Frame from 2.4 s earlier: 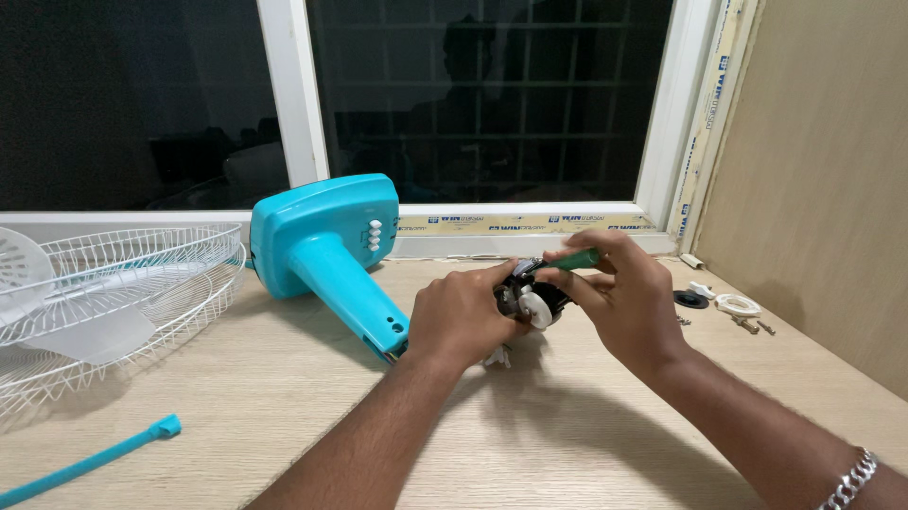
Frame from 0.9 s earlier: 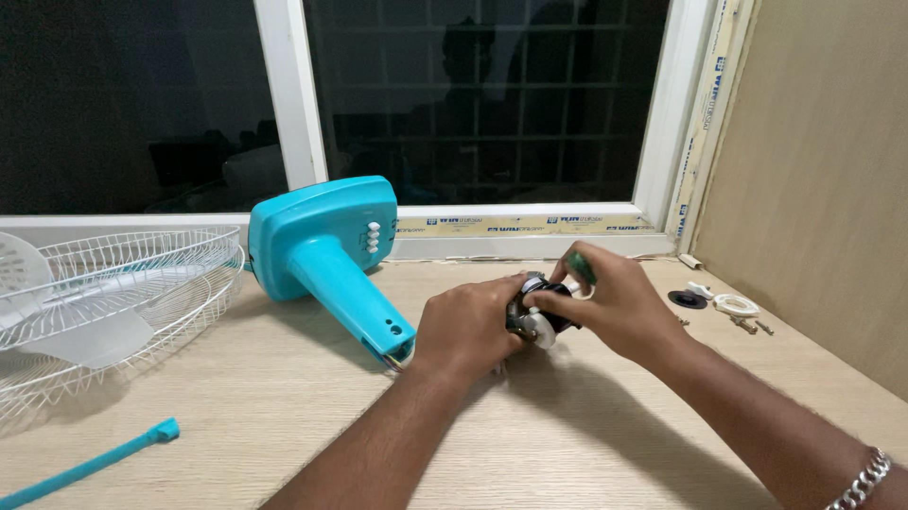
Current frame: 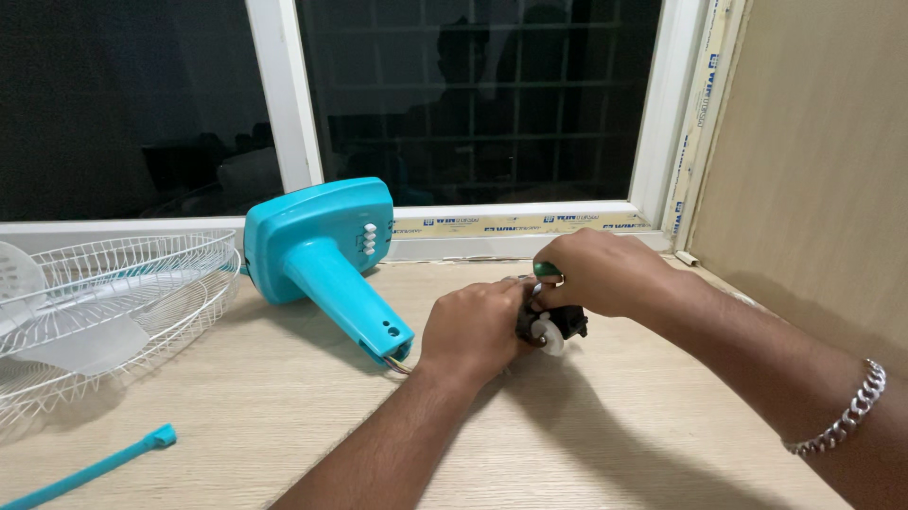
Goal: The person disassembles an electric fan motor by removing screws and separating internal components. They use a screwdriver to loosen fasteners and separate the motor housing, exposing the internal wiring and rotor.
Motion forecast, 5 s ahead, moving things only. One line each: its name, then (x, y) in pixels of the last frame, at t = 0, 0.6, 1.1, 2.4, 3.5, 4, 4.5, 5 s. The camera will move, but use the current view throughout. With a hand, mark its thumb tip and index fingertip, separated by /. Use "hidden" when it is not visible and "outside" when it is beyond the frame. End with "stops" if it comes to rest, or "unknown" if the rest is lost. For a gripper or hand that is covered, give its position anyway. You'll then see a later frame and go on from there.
electric fan motor with black gearbox: (542, 317) (543, 319) (544, 321) (525, 304) (523, 305) (524, 306) (523, 314) (520, 313)
green-handled screwdriver: (543, 271) (533, 278) (531, 284) (649, 218) (727, 220) hidden hidden hidden
left hand: (530, 333)/(524, 293) (525, 341)/(513, 307) (529, 344)/(518, 306) (523, 335)/(513, 273) (519, 337)/(510, 274) (510, 335)/(511, 274) (493, 339)/(521, 281) (478, 346)/(520, 279)
right hand: (540, 304)/(557, 294) (548, 320)/(554, 294) (551, 319)/(547, 296) (615, 257)/(636, 256) (689, 222)/(695, 248) outside unknown

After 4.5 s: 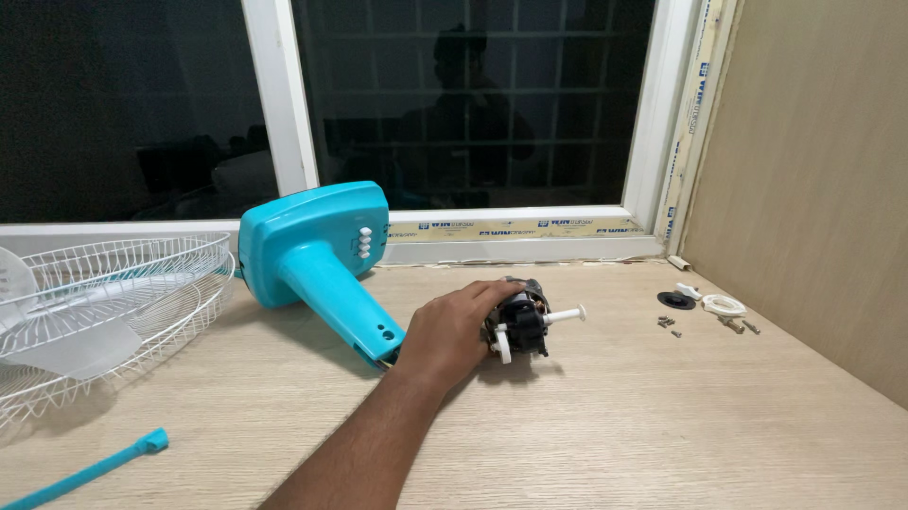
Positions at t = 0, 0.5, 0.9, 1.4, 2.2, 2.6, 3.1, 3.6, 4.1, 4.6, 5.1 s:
green-handled screwdriver: hidden hidden (591, 200) (590, 314) (583, 329) (586, 335) (578, 347) (588, 336) (578, 330) stops
white plastic oscillation knob pin: (569, 315) (569, 315) (569, 315) (535, 309) (541, 313) (538, 323) (533, 332) stops
left hand: (488, 343)/(516, 286) (473, 351)/(515, 284) (487, 404)/(506, 285) (503, 357)/(496, 295) (499, 361)/(496, 304) (482, 339)/(495, 307) (470, 345)/(489, 310) stops

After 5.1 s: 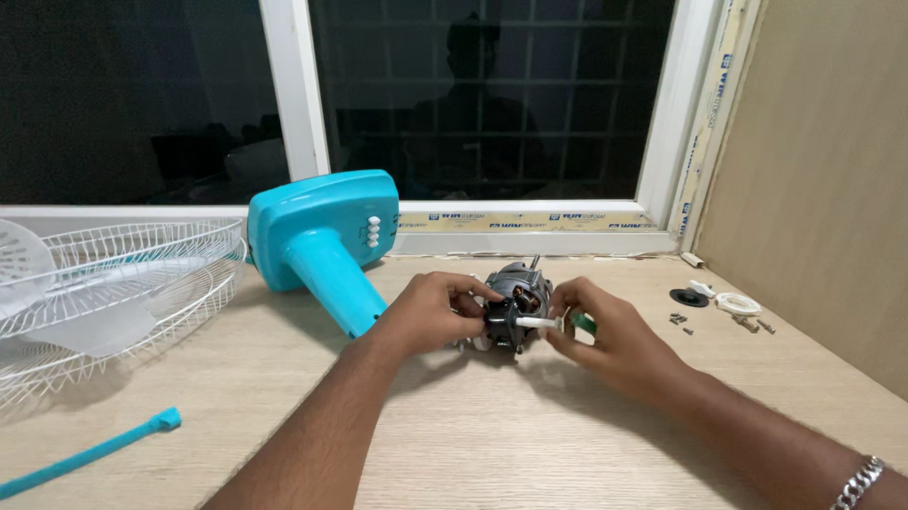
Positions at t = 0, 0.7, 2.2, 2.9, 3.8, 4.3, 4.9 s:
green-handled screwdriver: (582, 323) (593, 318) (584, 321) (587, 324) (587, 319) (589, 310) (607, 305)
white plastic oscillation knob pin: (543, 323) (547, 324) (549, 322) (549, 321) (552, 323) (553, 324) (567, 300)
right hand: (544, 338)/(551, 314) (544, 346)/(547, 303) (548, 344)/(560, 291) (547, 349)/(545, 318) (546, 350)/(553, 306) (544, 351)/(558, 299) (576, 312)/(585, 328)

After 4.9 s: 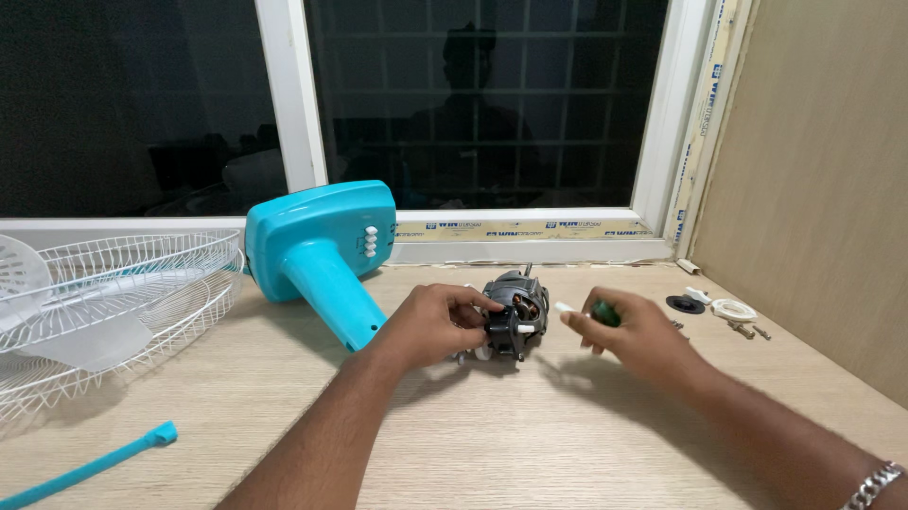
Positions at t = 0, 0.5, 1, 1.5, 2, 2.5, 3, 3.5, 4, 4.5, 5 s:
green-handled screwdriver: (604, 313) (756, 264) (780, 295) (734, 315) (653, 285) (587, 319) (567, 309) (517, 352) (542, 361) (545, 350) (544, 348)
white plastic oscillation knob pin: (565, 309) (728, 262) (757, 318) (714, 317) (720, 318) (728, 320) stops
left hand: (478, 342)/(496, 310) (491, 333)/(503, 303) (496, 339)/(503, 302) (505, 341)/(509, 303) (533, 370)/(527, 306) (501, 369)/(514, 301) (469, 352)/(492, 283) (480, 356)/(491, 293) (488, 340)/(488, 283) (498, 351)/(493, 285) (499, 351)/(489, 289)
right hand: (574, 321)/(584, 337) (726, 278)/(743, 268) (755, 311)/(760, 307) (714, 332)/(710, 323) (630, 298)/(626, 294) (564, 326)/(555, 325) (576, 298)/(577, 318) (529, 352)/(521, 350) (536, 342)/(520, 376) (549, 335)/(524, 361) (548, 332)/(546, 368)

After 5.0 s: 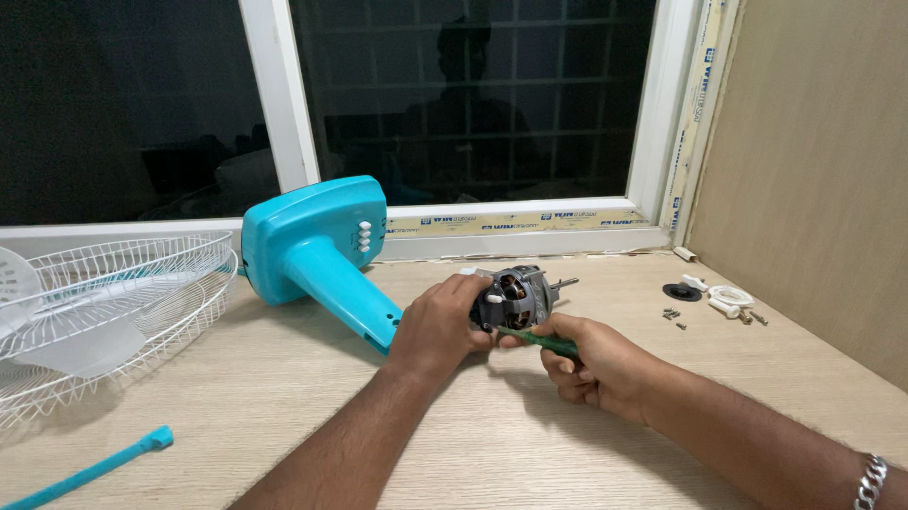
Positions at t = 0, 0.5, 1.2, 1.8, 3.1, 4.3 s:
green-handled screwdriver: (542, 340) (543, 342) (544, 336) (535, 331) (537, 333) (517, 327)
right hand: (546, 324)/(545, 360) (550, 326)/(510, 355) (525, 346)/(526, 347) (518, 339)/(534, 324) (528, 350)/(531, 339) (530, 324)/(544, 331)

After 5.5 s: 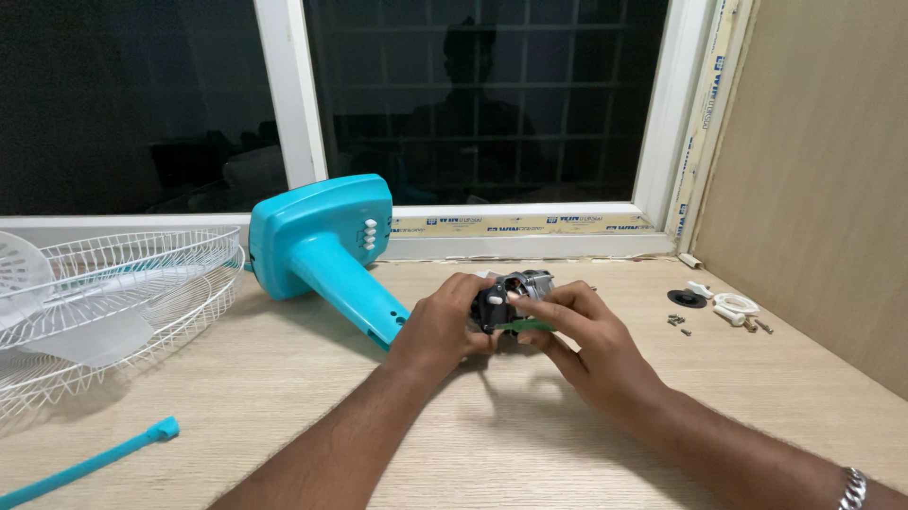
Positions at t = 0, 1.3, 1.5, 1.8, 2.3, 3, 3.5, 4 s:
green-handled screwdriver: (528, 324) (529, 299) (527, 289) (521, 287) (518, 298) (529, 286) (530, 292) (526, 304)
left hand: (499, 350)/(491, 285) (508, 333)/(494, 280) stops
right hand: (530, 342)/(514, 305) (533, 312)/(518, 283) (518, 307)/(508, 275) (532, 289)/(517, 256) (516, 313)/(499, 279) (525, 302)/(520, 256) (526, 312)/(515, 270) (526, 317)/(517, 294)

